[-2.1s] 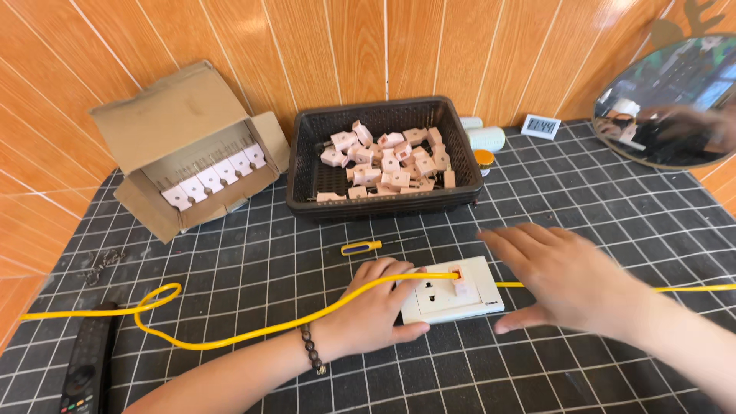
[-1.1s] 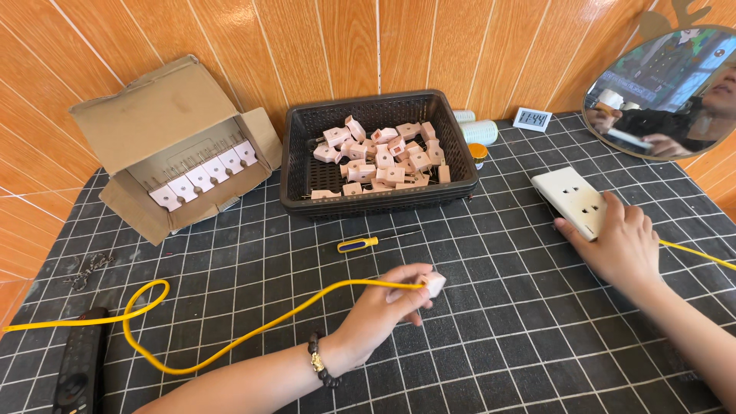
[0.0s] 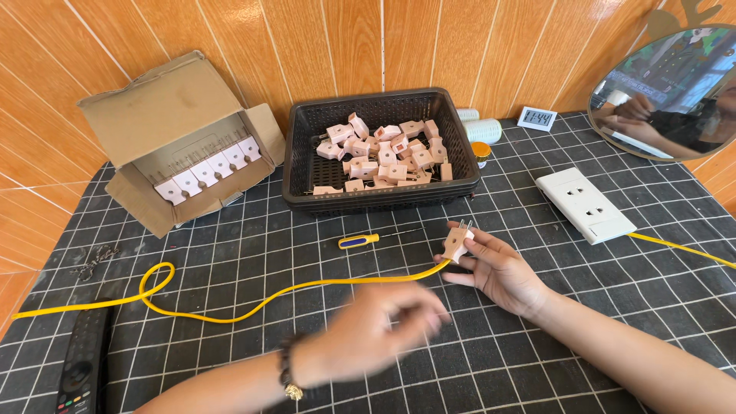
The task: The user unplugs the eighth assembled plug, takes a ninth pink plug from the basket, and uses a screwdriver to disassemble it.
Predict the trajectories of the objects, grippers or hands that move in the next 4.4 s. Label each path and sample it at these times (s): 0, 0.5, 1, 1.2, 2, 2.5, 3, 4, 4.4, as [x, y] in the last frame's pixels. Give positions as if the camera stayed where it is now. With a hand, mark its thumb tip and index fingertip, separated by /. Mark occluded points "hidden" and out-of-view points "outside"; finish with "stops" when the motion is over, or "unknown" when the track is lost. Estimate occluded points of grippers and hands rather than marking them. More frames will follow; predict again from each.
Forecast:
yellow cable: [276, 294] [216, 316] [270, 297] stops
yellow-handled screwdriver: [375, 238] [378, 242] [401, 257] [406, 261] [405, 263] [406, 263] [399, 257] [391, 253] [392, 252]
left hand: [434, 317]/[446, 321] [363, 253]/[378, 241] [392, 268]/[399, 252] [392, 270]/[412, 253] [376, 273]/[406, 257] [402, 282]/[403, 263] [390, 263]/[399, 255] [380, 254]/[392, 244] [383, 259]/[394, 243]
right hand: [466, 242]/[449, 224] [468, 248]/[458, 227] [466, 261]/[457, 223] [464, 264]/[456, 224] [474, 253]/[453, 229] [464, 262]/[453, 231] [461, 262]/[455, 232] stops

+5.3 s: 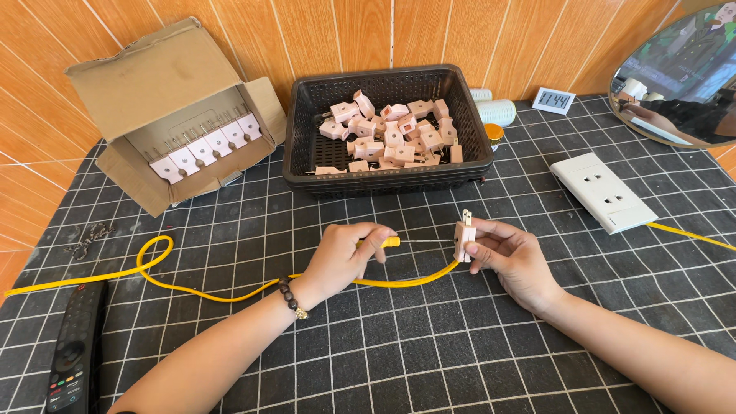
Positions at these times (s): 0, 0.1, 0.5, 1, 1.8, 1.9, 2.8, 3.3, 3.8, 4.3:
yellow-handled screwdriver: [394, 241] [396, 236] [399, 235] [396, 235] [397, 238] [397, 236] [397, 234] [393, 237] [398, 247] [413, 296]
pink plug body: [465, 240] [466, 240] [467, 236] [466, 239] [467, 238] [466, 237] [468, 237] [486, 227] [487, 229] hidden
pink plug cover half: hidden hidden hidden hidden hidden hidden hidden [453, 234] [453, 234] [433, 232]
left hand: [383, 232]/[392, 238] [390, 244]/[400, 225] [388, 244]/[402, 221] [384, 228]/[394, 227] [386, 229]/[394, 233] [395, 245]/[402, 220] [388, 234]/[394, 227] [386, 227]/[390, 230] [400, 248]/[402, 236] [405, 295]/[406, 280]
right hand: [466, 247]/[463, 221] [465, 245]/[463, 221] [469, 241]/[466, 218] [464, 245]/[463, 220] [464, 243]/[463, 220] [465, 241]/[465, 218] [466, 242]/[464, 218] [479, 235]/[476, 216] [478, 244]/[476, 217] [453, 264]/[443, 242]

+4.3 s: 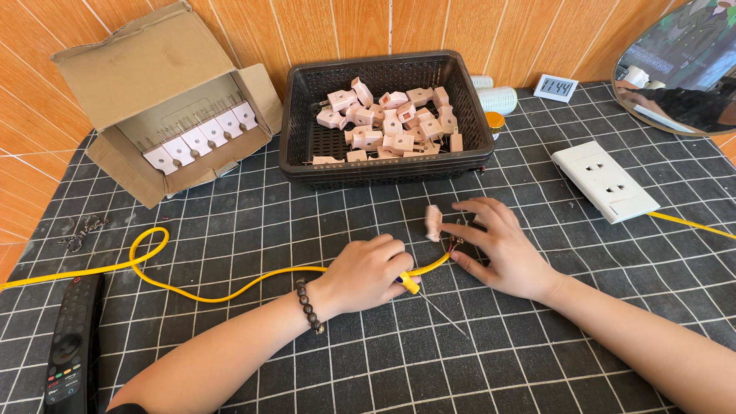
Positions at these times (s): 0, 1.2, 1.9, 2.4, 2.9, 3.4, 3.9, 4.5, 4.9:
yellow cable: [267, 275] [268, 274] [254, 283] [254, 283] [260, 279] [268, 278] [256, 281] [260, 279] [261, 278]
yellow-handled screwdriver: [413, 286] [406, 254] [404, 236] [404, 234] [404, 237] [417, 256] [404, 236] stops
left hand: [405, 285]/[406, 270] [425, 268]/[410, 201] [398, 239]/[406, 230] [398, 233]/[408, 230] [395, 240]/[408, 233] [410, 255]/[418, 252] [399, 240]/[402, 228] [394, 234]/[403, 231] [399, 240]/[404, 231]
right hand: [454, 253]/[444, 232] [476, 225]/[468, 219] [478, 228]/[471, 224] [476, 231]/[470, 228] [473, 233]/[471, 232] [461, 242]/[462, 244] [473, 227]/[469, 227] stops

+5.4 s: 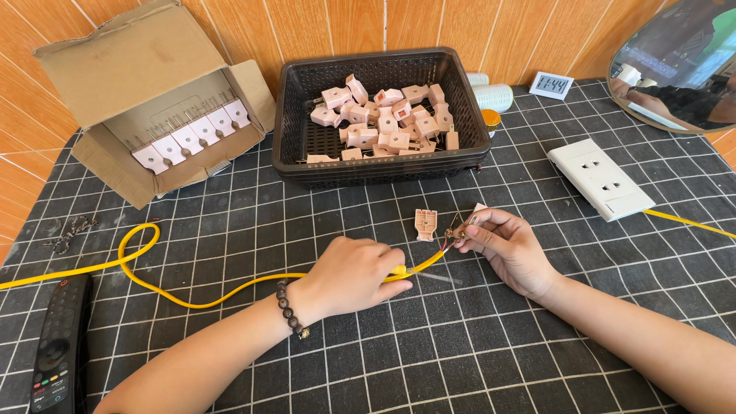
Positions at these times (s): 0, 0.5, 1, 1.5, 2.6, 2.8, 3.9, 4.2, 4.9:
yellow cable: [262, 278] [263, 280] [259, 278] [247, 286] [256, 277] [257, 276] [263, 280] stops
yellow-handled screwdriver: [401, 271] [408, 286] [404, 248] [398, 234] [403, 235] [398, 235] [409, 300] [413, 308] [417, 329]
metal plug prong: [466, 224] [462, 226] [468, 230] [468, 230] [466, 228] [464, 228] [468, 223] [472, 220] [456, 290]
left hand: [405, 286]/[397, 268] [408, 289]/[402, 278] [403, 258]/[408, 243] [390, 238]/[398, 230] [395, 241]/[410, 231] [393, 237]/[400, 229] [399, 301]/[403, 282] [421, 312]/[417, 291] [428, 305]/[438, 303]
right hand: [469, 226]/[465, 226] [471, 226]/[466, 213] [470, 231]/[460, 231] [471, 231]/[463, 230] [469, 227]/[465, 227] [466, 231]/[464, 230] [473, 219]/[464, 225] [477, 220]/[469, 218] [445, 312]/[436, 298]

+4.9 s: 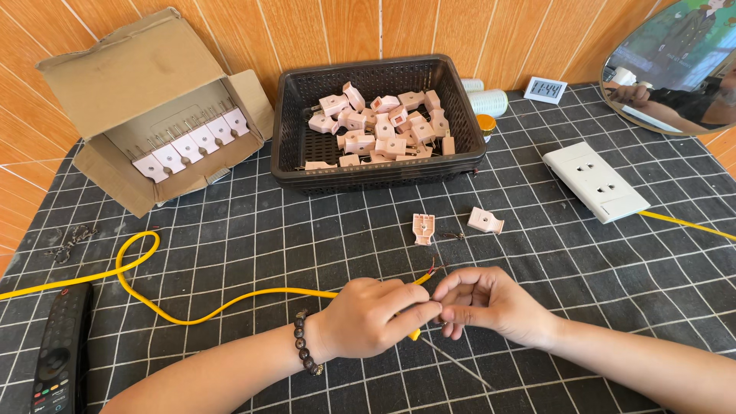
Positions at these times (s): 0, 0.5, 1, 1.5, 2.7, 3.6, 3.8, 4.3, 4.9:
yellow-handled screwdriver: [415, 334] [427, 342] [416, 316] [413, 310] [412, 306] [416, 267] [425, 274] [420, 268] [416, 254]
pink plug body: [484, 221] [484, 221] [483, 222] [482, 227] [444, 297] [483, 231] stops
metal plug prong: [454, 295] [443, 348] [436, 313] [438, 304] [435, 293] [473, 221] stops
left hand: [426, 309]/[436, 308] [426, 339]/[433, 337] [412, 311]/[421, 309] [411, 300]/[418, 304] [416, 290]/[419, 300] [415, 284]/[408, 271] [417, 286]/[418, 274] [411, 278]/[413, 271] [410, 268]/[413, 262]
right hand: [444, 317]/[434, 303] [477, 241]/[496, 197] [474, 236]/[489, 194] [495, 211]/[473, 230] [434, 300]/[431, 313] [472, 232]/[467, 250] [473, 231]/[465, 233] [476, 233]/[467, 219] [474, 235]/[475, 222]

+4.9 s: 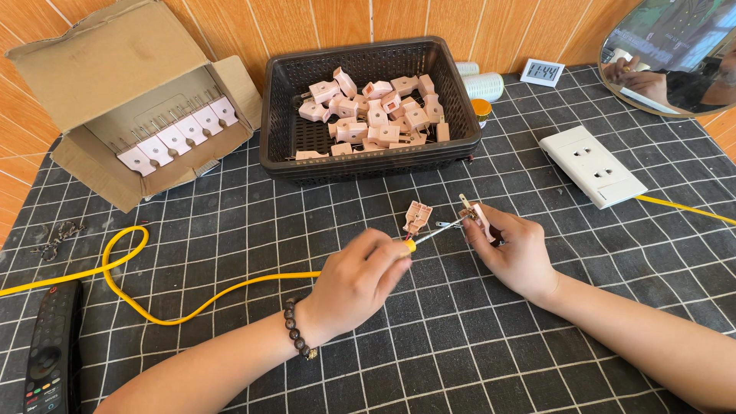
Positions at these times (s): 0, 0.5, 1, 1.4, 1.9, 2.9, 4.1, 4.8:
pink plug body: [478, 220] [476, 223] [474, 224] [469, 228] [469, 229] [459, 247] [476, 222] [472, 228]
metal plug prong: [467, 207] [461, 210] [458, 213] [454, 217] [453, 216] [442, 235] [464, 209] [459, 214]
left hand: [405, 259]/[408, 252] [404, 256]/[406, 247] [404, 257]/[408, 255] [408, 266]/[409, 259] [410, 276]/[414, 251] [409, 270]/[410, 251] [403, 259]/[409, 242] [406, 272]/[413, 248]
right hand: [470, 223]/[471, 210] [465, 224]/[461, 215] [466, 226]/[458, 223] [462, 232]/[459, 223] [462, 232]/[459, 222] [450, 256]/[453, 258] [469, 223]/[461, 215] [467, 232]/[465, 236]

